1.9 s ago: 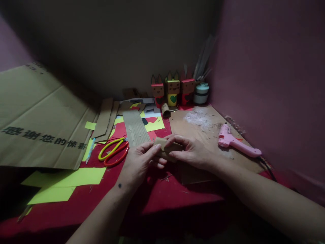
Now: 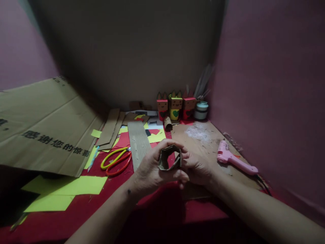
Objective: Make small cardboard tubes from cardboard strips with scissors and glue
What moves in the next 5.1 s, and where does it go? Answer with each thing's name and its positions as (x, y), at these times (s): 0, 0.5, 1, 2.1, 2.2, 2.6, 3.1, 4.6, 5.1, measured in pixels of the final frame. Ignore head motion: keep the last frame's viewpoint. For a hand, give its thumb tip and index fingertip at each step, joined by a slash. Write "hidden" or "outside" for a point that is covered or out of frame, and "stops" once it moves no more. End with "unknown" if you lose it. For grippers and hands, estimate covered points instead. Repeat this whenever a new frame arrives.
curled brown cardboard piece: (170, 158) (171, 145) (176, 147) (176, 145) (176, 146) (177, 148) (170, 152) (169, 156) (173, 157)
left hand: (190, 177)/(185, 149) (170, 154)/(162, 136) (175, 147)/(176, 148) (174, 155)/(177, 151) (174, 155)/(177, 152) (169, 160)/(178, 151) (172, 151)/(173, 155) (175, 156)/(180, 160) (171, 152)/(177, 160)
right hand: (179, 164)/(171, 163) (180, 152)/(179, 159) (192, 133)/(177, 139) (190, 131)/(186, 147) (189, 132)/(186, 147) (184, 141)/(182, 147) (176, 152)/(173, 157) (173, 157)/(166, 145) (175, 157)/(167, 150)

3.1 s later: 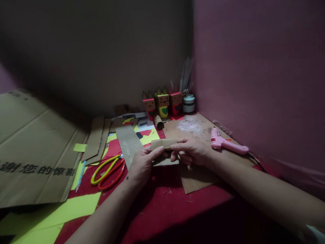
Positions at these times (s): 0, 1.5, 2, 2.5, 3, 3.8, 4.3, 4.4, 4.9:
left hand: (166, 148)/(168, 152) (170, 152)/(176, 156) (166, 149)/(172, 156) (164, 147)/(171, 149) (165, 148)/(171, 149) (165, 149)/(171, 153) (163, 147)/(171, 151) (164, 148)/(172, 154) (163, 148)/(172, 150)
right hand: (170, 148)/(169, 154) (168, 154)/(159, 144) (171, 153)/(161, 148) (174, 149)/(164, 142) (174, 151)/(164, 143) (176, 153)/(163, 142) (222, 143)/(214, 132) (227, 144)/(219, 134) (217, 149)/(212, 145)

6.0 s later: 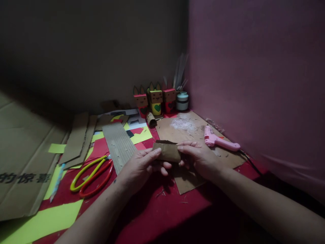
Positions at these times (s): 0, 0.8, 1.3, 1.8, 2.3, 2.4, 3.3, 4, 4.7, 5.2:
curled brown cardboard piece: (167, 151) (167, 188) (163, 133) (159, 141) (162, 137) (162, 139) (160, 141) stops
pink hot glue gun: (218, 140) (218, 140) (218, 140) (218, 140) (218, 140) (218, 140) (213, 137) (183, 159) (178, 159) (178, 160)
left hand: (164, 149)/(172, 154) (150, 157)/(164, 163) (161, 147)/(161, 140) (162, 153)/(165, 152) (163, 148)/(165, 153) (165, 149)/(167, 155) (162, 148)/(163, 155) (161, 147)/(165, 154) (163, 150)/(167, 161) (163, 151)/(168, 162)
right hand: (176, 149)/(175, 153) (178, 162)/(174, 158) (176, 137)/(180, 138) (166, 145)/(168, 144) (163, 144)/(166, 146) (165, 142)/(167, 144) (218, 142)/(211, 131) (184, 168)/(170, 154) (180, 167)/(168, 155) (179, 168)/(172, 167)

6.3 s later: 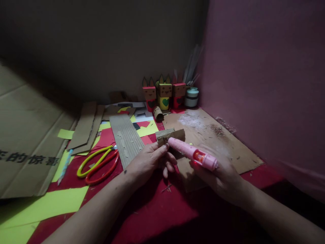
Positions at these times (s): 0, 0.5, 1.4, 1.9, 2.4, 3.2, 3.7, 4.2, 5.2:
curled brown cardboard piece: (170, 137) (170, 137) (169, 138) (171, 138) (171, 137) (176, 132) (175, 139) (174, 147) (175, 148)
pink hot glue gun: (195, 155) (199, 152) (208, 148) (212, 148) (223, 147) (222, 134) (226, 138) stops
right hand: (192, 162)/(178, 150) (196, 161)/(183, 142) (203, 159)/(192, 141) (207, 156)/(195, 139) (217, 155)/(203, 134) (217, 129)/(210, 119) (183, 139)/(174, 127) (186, 142)/(171, 137) (181, 146)/(171, 142)

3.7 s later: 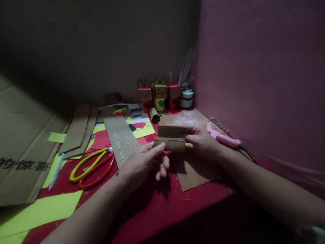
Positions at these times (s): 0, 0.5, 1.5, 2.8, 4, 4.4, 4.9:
curled brown cardboard piece: (171, 139) (170, 147) (171, 148) (171, 147) (167, 138) stops
left hand: (168, 144)/(168, 152) (166, 146)/(166, 156) (165, 145)/(167, 154) (161, 144)/(170, 160) (161, 140)/(169, 148) (162, 139)/(171, 154) (163, 143)/(163, 143)
right hand: (179, 140)/(170, 128) (181, 142)/(167, 137) (177, 146)/(167, 142) (173, 143)/(168, 140) (175, 139)/(179, 137) stops

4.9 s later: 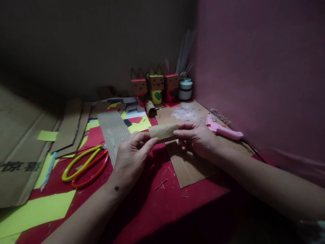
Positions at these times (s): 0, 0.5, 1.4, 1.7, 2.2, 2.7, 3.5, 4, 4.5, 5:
left hand: (159, 138)/(158, 139) (157, 139)/(157, 146) (160, 140)/(160, 144) (160, 139)/(160, 143) (165, 142)/(165, 135) (164, 141)/(164, 135) (164, 141)/(166, 144) (165, 136)/(168, 132) (161, 136)/(162, 135) (158, 143)/(160, 146)
right hand: (172, 132)/(174, 131) (172, 132)/(171, 131) (168, 136)/(171, 141) (168, 137)/(170, 140) (165, 143)/(163, 142) (165, 141)/(160, 138) (167, 140)/(163, 139) (168, 137)/(163, 135) (168, 138)/(160, 139) (166, 151)/(167, 119)

